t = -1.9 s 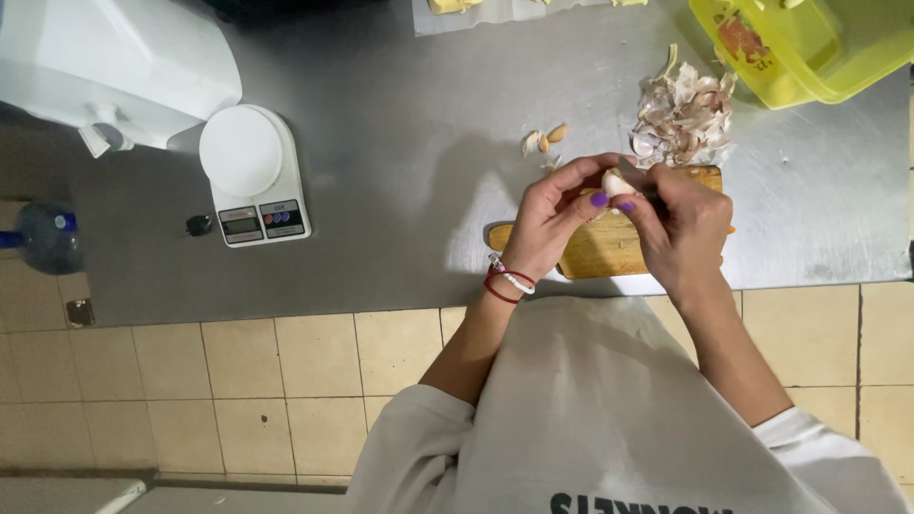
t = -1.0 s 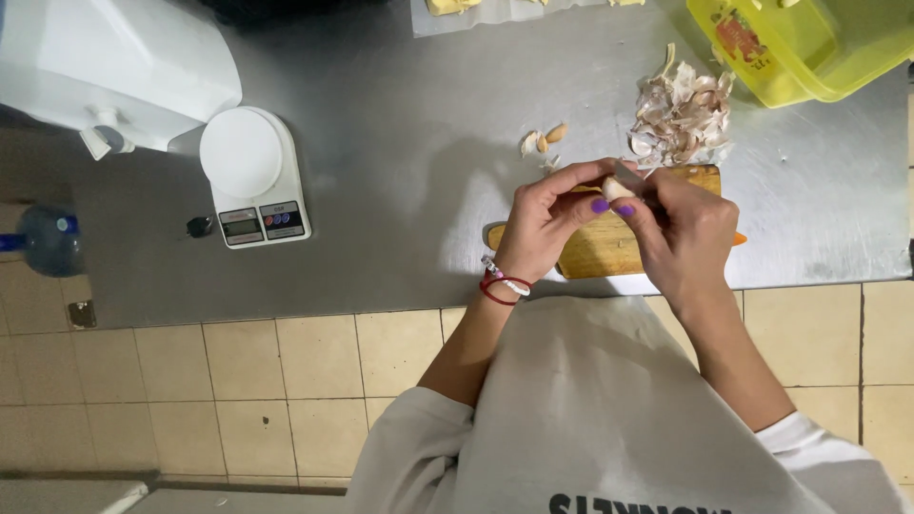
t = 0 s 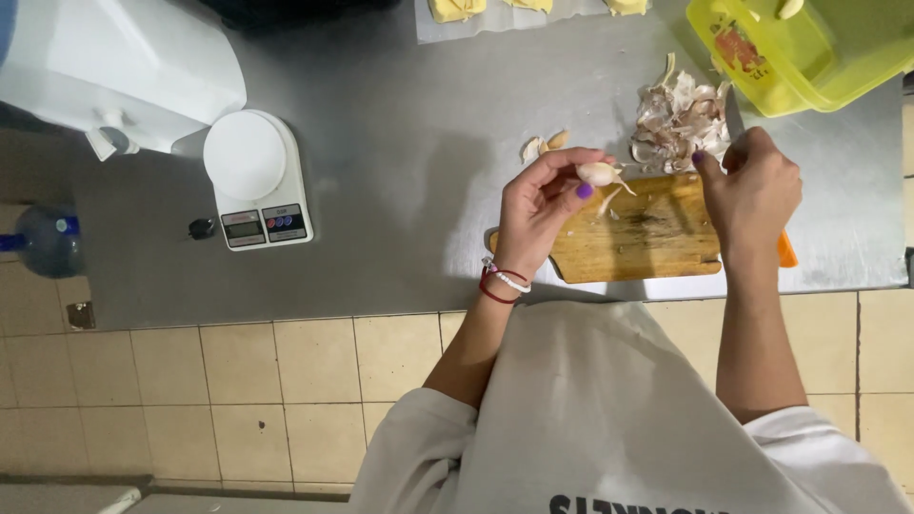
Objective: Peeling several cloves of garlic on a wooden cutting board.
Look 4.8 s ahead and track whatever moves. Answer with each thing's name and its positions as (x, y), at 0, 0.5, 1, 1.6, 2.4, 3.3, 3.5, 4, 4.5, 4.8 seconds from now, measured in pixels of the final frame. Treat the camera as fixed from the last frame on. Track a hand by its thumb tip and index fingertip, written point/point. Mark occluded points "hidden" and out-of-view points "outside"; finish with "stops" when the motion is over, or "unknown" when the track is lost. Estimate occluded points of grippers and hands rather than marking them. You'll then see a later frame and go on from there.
small knife with orange handle: (748, 157) (641, 179) (654, 189) (724, 164) (650, 246) (638, 253) (635, 248) (625, 245) (629, 240) (622, 249)
plump pale garlic clove: (597, 174) (609, 178) (612, 186) (613, 212) (606, 234) (604, 236) (602, 234) (597, 230) hidden hidden
left hand: (589, 186)/(595, 154) (599, 178)/(601, 171) (606, 188)/(609, 172) (616, 212)/(608, 206) (568, 209)/(567, 204) (601, 237)/(593, 229) (599, 237)/(592, 228) (594, 243)/(583, 225) (592, 172)/(595, 166) (632, 184)/(642, 160)
right hand: (705, 150)/(729, 161) (606, 198)/(638, 201) (637, 191)/(636, 204) (706, 167)/(714, 165) (671, 274)/(654, 232) (669, 285)/(640, 238) (667, 291)/(642, 233) (651, 285)/(633, 231) (653, 285)/(637, 225) (644, 285)/(630, 234)

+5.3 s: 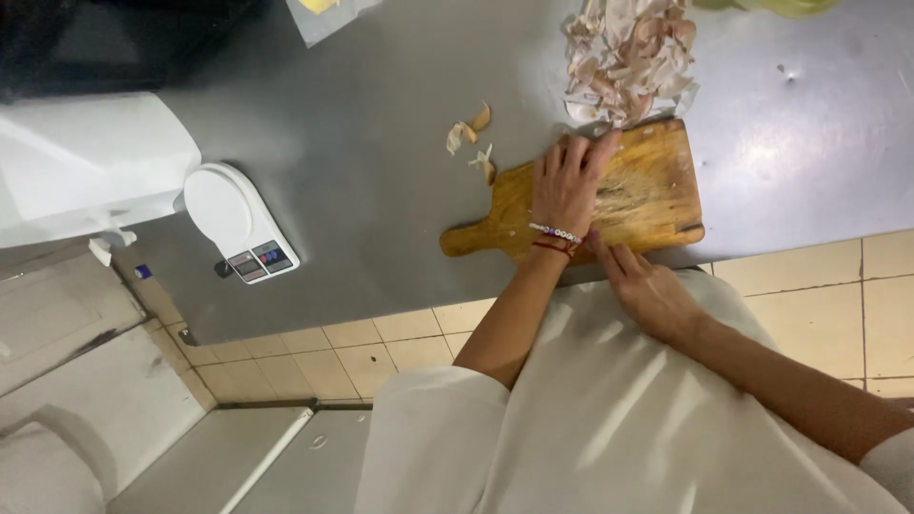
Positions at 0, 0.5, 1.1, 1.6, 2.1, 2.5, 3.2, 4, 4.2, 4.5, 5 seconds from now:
small knife with orange handle: (597, 243) (600, 238) (616, 235) (607, 237) (621, 258) (623, 267) (636, 263) (633, 255) (637, 254) (643, 258) (664, 245)
plump pale garlic clove: hidden hidden (564, 249) (579, 252) (598, 275) (600, 290) (608, 285) (604, 282) (602, 282) (603, 299) (577, 303)
left hand: (589, 164)/(614, 125) (593, 159)/(610, 128) (577, 248)/(554, 236) (588, 248)/(572, 232) (586, 270)/(580, 253) (589, 287)/(595, 270) (593, 283)/(593, 265) (598, 286)/(606, 268) (603, 284)/(601, 267) (617, 297)/(594, 276) (601, 296)/(575, 281)
right hand: (627, 281)/(598, 229) (623, 277)/(605, 228) (635, 245)/(624, 237) (596, 257)/(615, 240) (606, 276)/(632, 265) (606, 282)/(628, 268) (613, 276)/(629, 262) (618, 264)/(637, 261) (623, 263)/(642, 261) (626, 272)/(640, 268) (640, 263)/(655, 258)

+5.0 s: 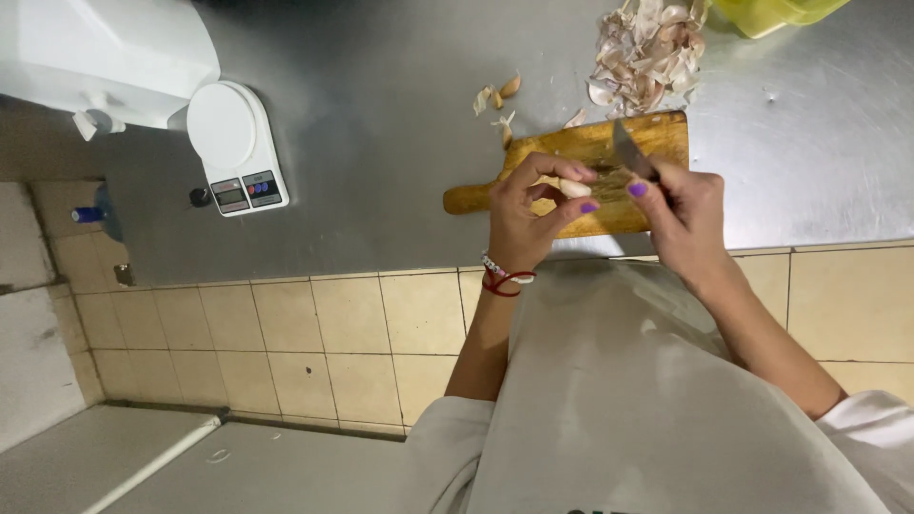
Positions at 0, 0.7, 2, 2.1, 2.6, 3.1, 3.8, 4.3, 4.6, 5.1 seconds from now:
small knife with orange handle: (650, 174) (686, 101) (625, 178) (626, 188) (625, 195) (665, 89) (605, 142) (615, 133) (615, 140) (619, 144)
plump pale garlic clove: (574, 187) (558, 152) (603, 155) (612, 154) (593, 159) (553, 145) (579, 142) (589, 139) (587, 141) (587, 149)
left hand: (593, 198)/(572, 181) (548, 156)/(556, 122) (590, 165)/(596, 138) (600, 167)/(600, 134) (585, 158)/(569, 133) (542, 144)/(545, 120) (558, 144)/(570, 121) (570, 146)/(576, 125) (566, 145)/(582, 127) (570, 143)/(587, 131)
right hand: (627, 186)/(639, 192) (681, 104)/(682, 122) (614, 175)/(633, 179) (602, 191)/(637, 195) (599, 200)/(640, 199) (674, 87)/(670, 125) (582, 157)/(601, 153) (596, 148)/(606, 144) (588, 156)/(610, 148) (597, 154)/(617, 156)

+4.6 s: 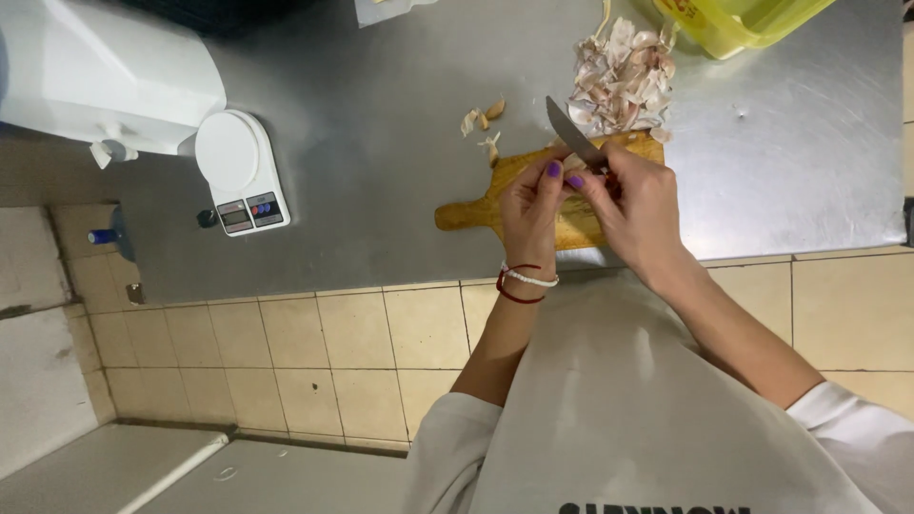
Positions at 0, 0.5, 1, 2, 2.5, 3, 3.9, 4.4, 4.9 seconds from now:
small knife with orange handle: (598, 163) (603, 166) (578, 202) (605, 166) (601, 198) (631, 138) (607, 155) (613, 181) (606, 203)
plump pale garlic clove: (573, 164) (573, 171) (571, 164) (581, 178) (578, 184) (560, 162) (577, 162) (585, 185) (580, 163)
left hand: (553, 167)/(568, 150) (556, 166)/(573, 154) (554, 165)/(571, 151) (572, 177)/(572, 156) (575, 196)/(590, 170) (550, 166)/(550, 144) (565, 170)/(560, 148) (572, 186)/(571, 166) (568, 171)/(564, 151)
right hand: (574, 178)/(595, 170) (582, 176)/(602, 177) (562, 213)/(589, 204) (598, 178)/(613, 176) (587, 203)/(626, 198) (626, 150)/(633, 173) (591, 175)/(588, 185) (602, 201)/(618, 223) (584, 209)/(602, 202)

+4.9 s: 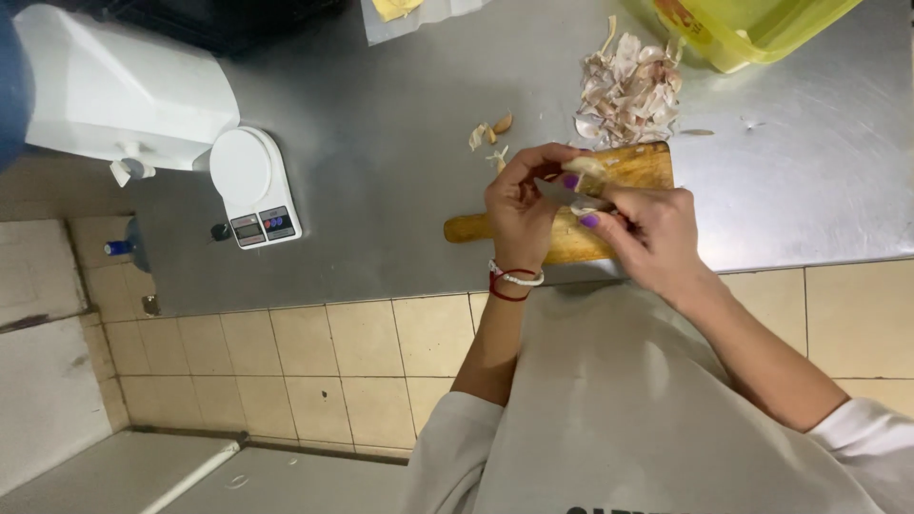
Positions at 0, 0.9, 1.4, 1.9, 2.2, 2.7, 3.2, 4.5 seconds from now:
small knife with orange handle: (611, 208) (578, 167) (577, 175) (575, 182) (562, 192) (680, 91) (671, 111) (655, 199)
plump pale garlic clove: (584, 168) (547, 164) (551, 176) (543, 178) (543, 180) (511, 161) (490, 173) (766, 7)
slim tan garlic clove: (503, 124) (503, 124) (503, 124) (503, 124) (503, 124) (503, 124) (503, 124) (538, 120)
left hand: (572, 177)/(568, 157) (534, 172)/(526, 151) (527, 186)/(522, 166) (519, 188)/(513, 168) (517, 187)/(511, 167) (488, 169)/(489, 143) (461, 170)/(488, 158) (531, 132)/(524, 106)
right hand: (589, 214)/(607, 207) (555, 182)/(583, 179) (544, 186)/(571, 183) (537, 188)/(575, 194) (537, 191)/(574, 207) (679, 84)/(687, 111) (644, 113)/(671, 136) (654, 213)/(661, 202)

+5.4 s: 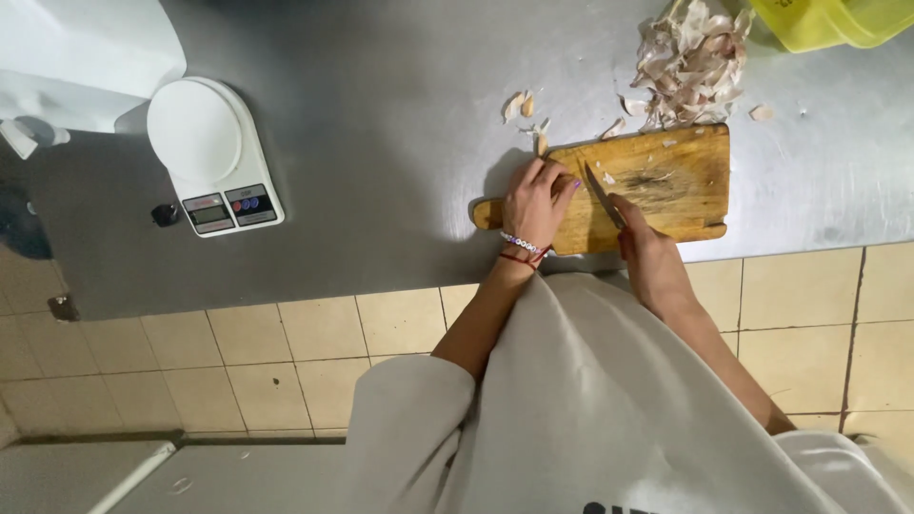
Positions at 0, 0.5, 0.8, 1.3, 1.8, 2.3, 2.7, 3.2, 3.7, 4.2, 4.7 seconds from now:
small knife with orange handle: (620, 224) (606, 218) (609, 221) (606, 226) (605, 220) (603, 221) (602, 222) (607, 226) (596, 226) (636, 211) (629, 224)
slim tan garlic clove: (573, 180) (567, 185) (578, 195) (573, 201) (575, 199) (575, 203) (575, 206) (575, 210) (559, 211) (572, 206) (585, 202)
left hand: (576, 181)/(564, 175) (567, 187)/(556, 186) (565, 206)/(572, 196) (564, 215)/(568, 209) (562, 216)/(570, 207) (580, 208)/(581, 196) (570, 191)/(565, 180) (567, 214)/(569, 207) (563, 218)/(554, 192) (576, 211)/(582, 199) (596, 209)/(587, 192)
right hand: (633, 239)/(619, 198) (625, 264)/(603, 194) (620, 243)/(607, 194) (634, 264)/(603, 202) (625, 268)/(602, 197) (621, 257)/(601, 201) (626, 254)/(604, 199) (630, 254)/(606, 200) (619, 255)/(596, 204) (644, 231)/(643, 188) (639, 253)/(631, 208)

